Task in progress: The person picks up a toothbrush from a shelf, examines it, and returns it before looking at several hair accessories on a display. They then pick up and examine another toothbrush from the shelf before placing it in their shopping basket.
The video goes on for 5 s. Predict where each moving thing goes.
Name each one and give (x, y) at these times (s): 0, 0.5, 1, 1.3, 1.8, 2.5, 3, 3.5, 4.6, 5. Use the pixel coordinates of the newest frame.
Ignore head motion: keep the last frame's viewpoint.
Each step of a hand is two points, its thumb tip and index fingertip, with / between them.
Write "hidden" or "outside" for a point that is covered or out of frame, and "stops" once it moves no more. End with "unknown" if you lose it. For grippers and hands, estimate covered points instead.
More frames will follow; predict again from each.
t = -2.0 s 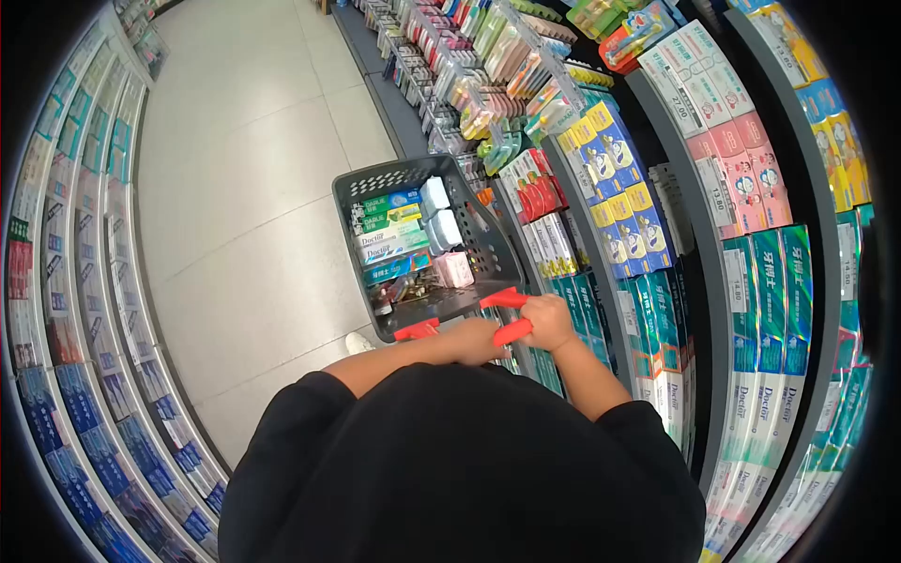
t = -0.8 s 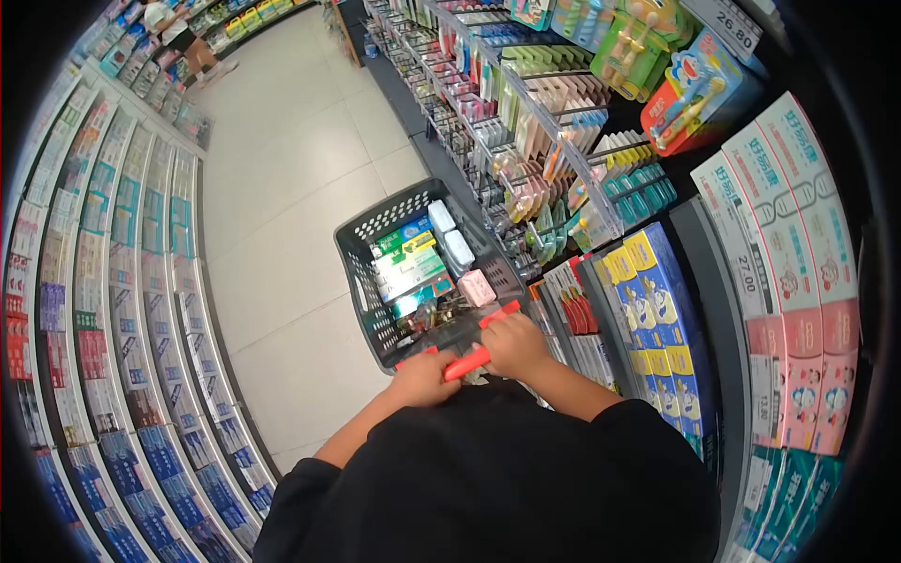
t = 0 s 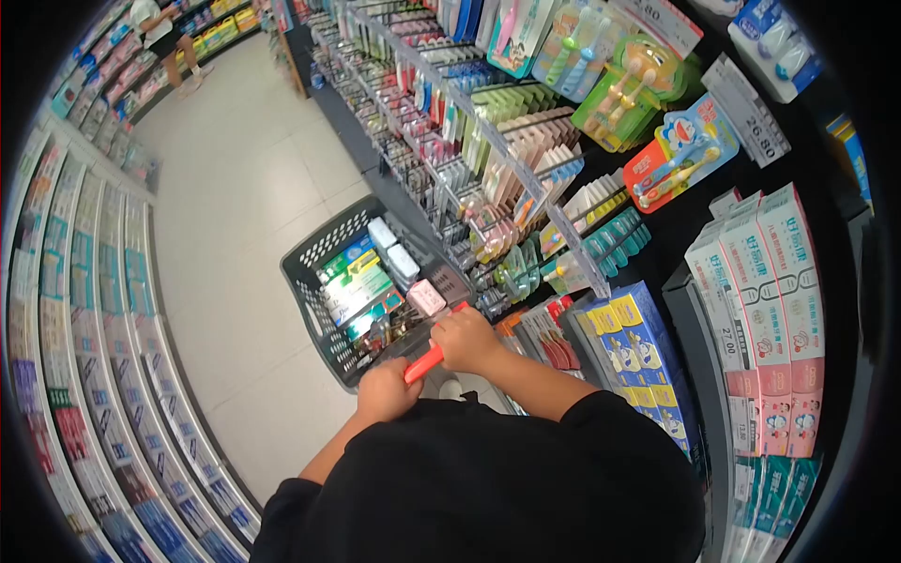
dark gray wheeled shopping basket with red handle: (376, 291) (307, 242) (282, 191) (273, 149) (268, 96) (241, 71) (252, 49) (254, 37) (230, 36) (243, 37)
left hand: (419, 378)/(408, 376) (376, 330)/(363, 320) (328, 255)/(320, 255) (301, 204)/(295, 205) (274, 131)/(268, 133) (266, 81)/(265, 84) (271, 60)/(266, 64) (268, 45)/(264, 53) (233, 47)/(233, 51) (238, 41)/(235, 42)
right hand: (436, 344)/(444, 342) (386, 291)/(394, 287) (346, 229)/(354, 226) (319, 181)/(326, 179) (289, 119)/(295, 114) (280, 77)/(286, 69) (279, 55)/(285, 49) (276, 41)/(281, 36) (244, 37)/(248, 28) (324, 16)/(336, 16)

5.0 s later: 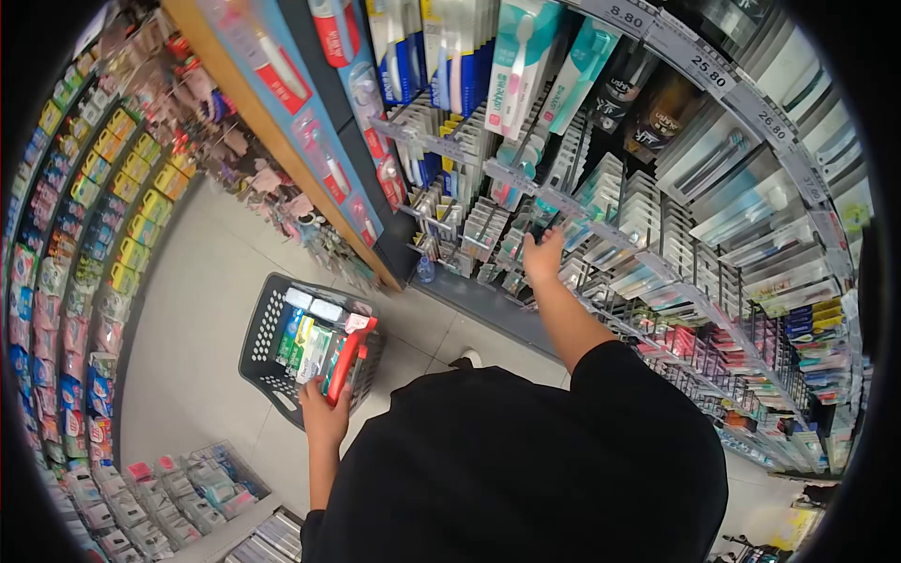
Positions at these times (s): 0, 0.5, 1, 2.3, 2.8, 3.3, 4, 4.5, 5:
teal and white Ushine toothbrush twin pack: (536, 222) (541, 222) (520, 228) (390, 261) (318, 260) (320, 256) (337, 261) (343, 265) (343, 276)
left hand: (346, 389)/(322, 382) (368, 358)/(346, 354) (364, 355)/(343, 350) (343, 332)/(328, 312) (317, 325)/(368, 319) (312, 321)/(366, 314) (347, 325)/(336, 307) (366, 337)/(319, 313) (367, 337)/(323, 308)
right hand: (523, 233)/(550, 226) (537, 212)/(552, 218) (543, 213)/(547, 213) (422, 267)/(416, 269) (363, 265)/(356, 260) (361, 264)/(354, 257) (390, 239)/(358, 243) (397, 242)/(361, 236) (405, 241)/(368, 235)

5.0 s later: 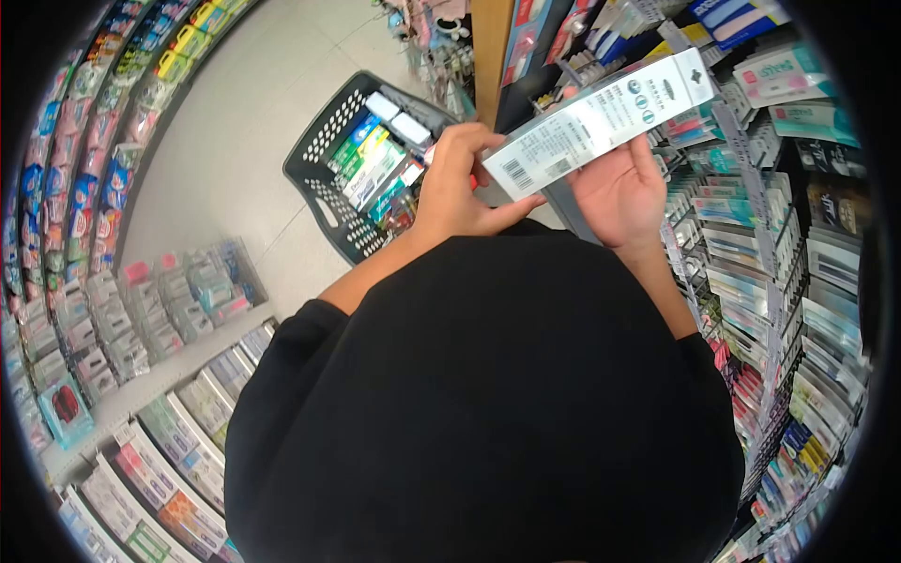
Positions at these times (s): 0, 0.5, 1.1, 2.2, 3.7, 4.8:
dark gray wheeled shopping basket with red handle: (370, 166) (370, 166) (370, 166) (395, 162) (384, 160) (345, 170)
teal and white Ushine toothbrush twin pack: (597, 125) (541, 168) (430, 150) (717, 205) (717, 177) (709, 186)
left hand: (536, 202)/(499, 139) (482, 242)/(472, 215) (368, 182)/(386, 175) (481, 218)/(478, 169) (470, 210)/(460, 177) (385, 227)/(388, 230)
right hand: (642, 126)/(597, 87) (596, 151)/(595, 115) (510, 120)/(501, 97) (703, 186)/(729, 196) (715, 151)/(744, 165) (412, 229)/(418, 214)

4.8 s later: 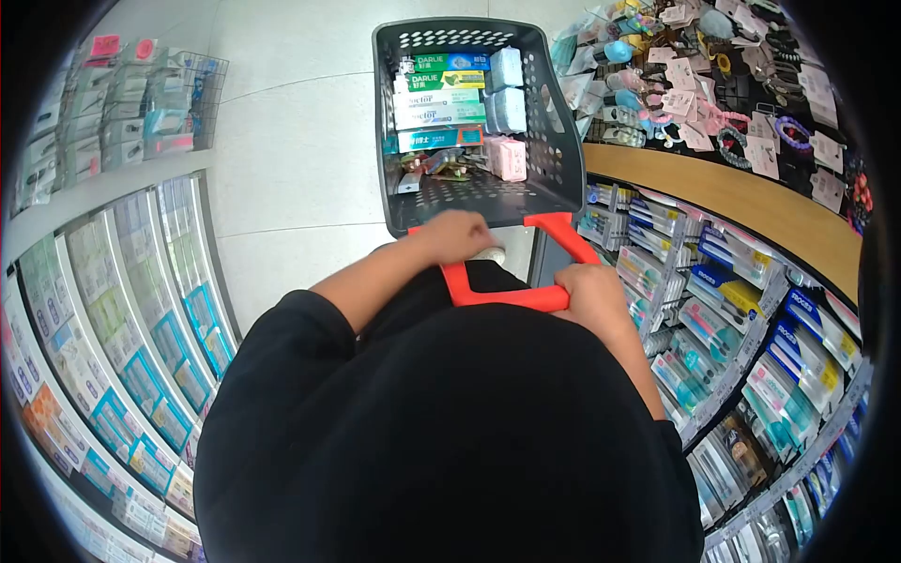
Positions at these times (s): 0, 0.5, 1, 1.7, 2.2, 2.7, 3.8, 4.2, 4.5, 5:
dark gray wheeled shopping basket with red handle: (474, 129) (483, 107) (513, 138) (537, 186) (537, 186) (548, 196) (542, 193) (537, 189) (537, 188) (532, 175)
black and clear Ushine toothbrush pack: (411, 175) (417, 158) (460, 147) (672, 403) (645, 404) (683, 455) (740, 464) (738, 453) (752, 440) (755, 436)
left hand: (492, 244)/(481, 238) (418, 180)/(412, 182) (443, 119)/(440, 128) (695, 381)/(684, 376) (642, 316)/(649, 290) (611, 294)/(603, 266) (610, 300)/(601, 284) (611, 297)/(597, 282) (611, 295)/(599, 279) (607, 302)/(599, 279)
right hand: (553, 302)/(568, 296) (552, 297)/(571, 287) (551, 300)/(568, 277) (655, 423)/(693, 403) (663, 396)/(673, 397) (688, 456)/(699, 455) (755, 486)/(760, 487) (761, 483)/(764, 484) (772, 466)/(772, 471) (724, 433)/(732, 445)

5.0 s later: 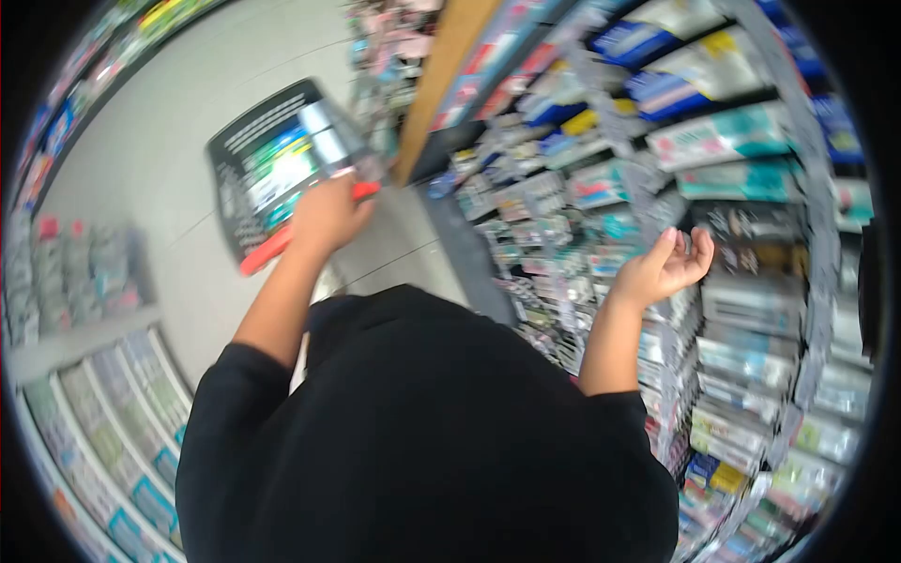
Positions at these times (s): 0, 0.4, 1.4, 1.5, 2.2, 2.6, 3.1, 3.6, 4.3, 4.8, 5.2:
dark gray wheeled shopping basket with red handle: (289, 169) (263, 165) (279, 164) (277, 165) (286, 173) (278, 207) (256, 198) (227, 144) (235, 59) (244, 16) (239, 12)
left hand: (370, 203)/(351, 192) (302, 240)/(307, 206) (290, 237)/(289, 240) (285, 239)/(285, 242) (292, 257)/(292, 257) (289, 276)/(307, 283) (280, 307)/(286, 299) (230, 253)/(244, 244) (190, 92)/(194, 101) (210, 28)/(207, 34) (239, 12)/(256, 4)
right hand: (669, 228)/(700, 233) (337, 235)/(325, 186) (306, 232)/(321, 212) (302, 233)/(321, 214) (296, 271)/(322, 241) (324, 294)/(339, 268) (319, 270)/(334, 240) (285, 217)/(296, 173) (218, 80)/(239, 59) (216, 27)/outside outside

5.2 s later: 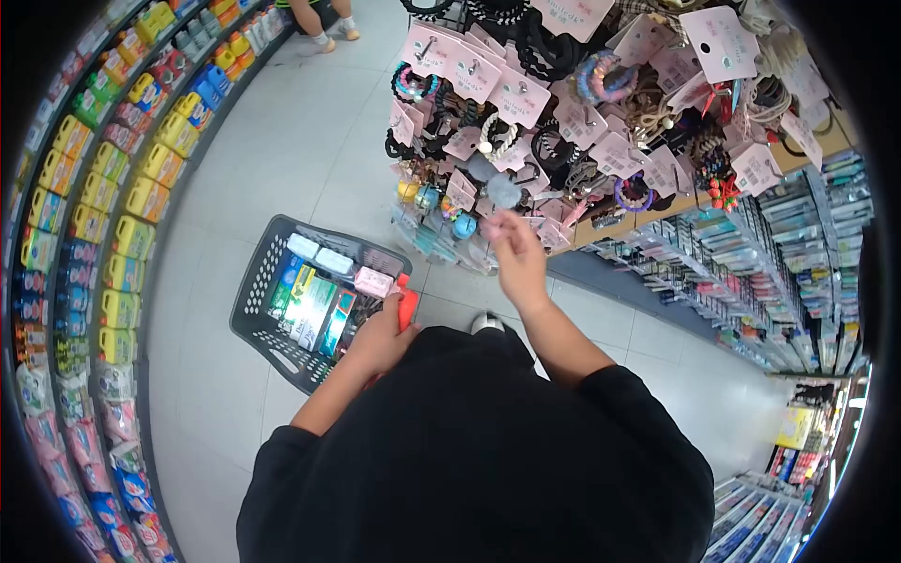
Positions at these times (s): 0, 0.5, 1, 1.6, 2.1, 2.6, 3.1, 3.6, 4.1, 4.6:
gray pom-pom hair tie on a card: (504, 187) (508, 184) (508, 204) (510, 212) (482, 202) (478, 210) (478, 244) (538, 301) (556, 317) (484, 233)
right hand: (486, 235)/(499, 209) (523, 179)/(521, 177) (534, 204)/(531, 202) (542, 226)/(537, 224) (495, 177)/(492, 179) (500, 179)/(486, 175) (481, 225)/(473, 223) (571, 228)/(565, 269) (583, 229)/(584, 277) (487, 213)/(479, 205)

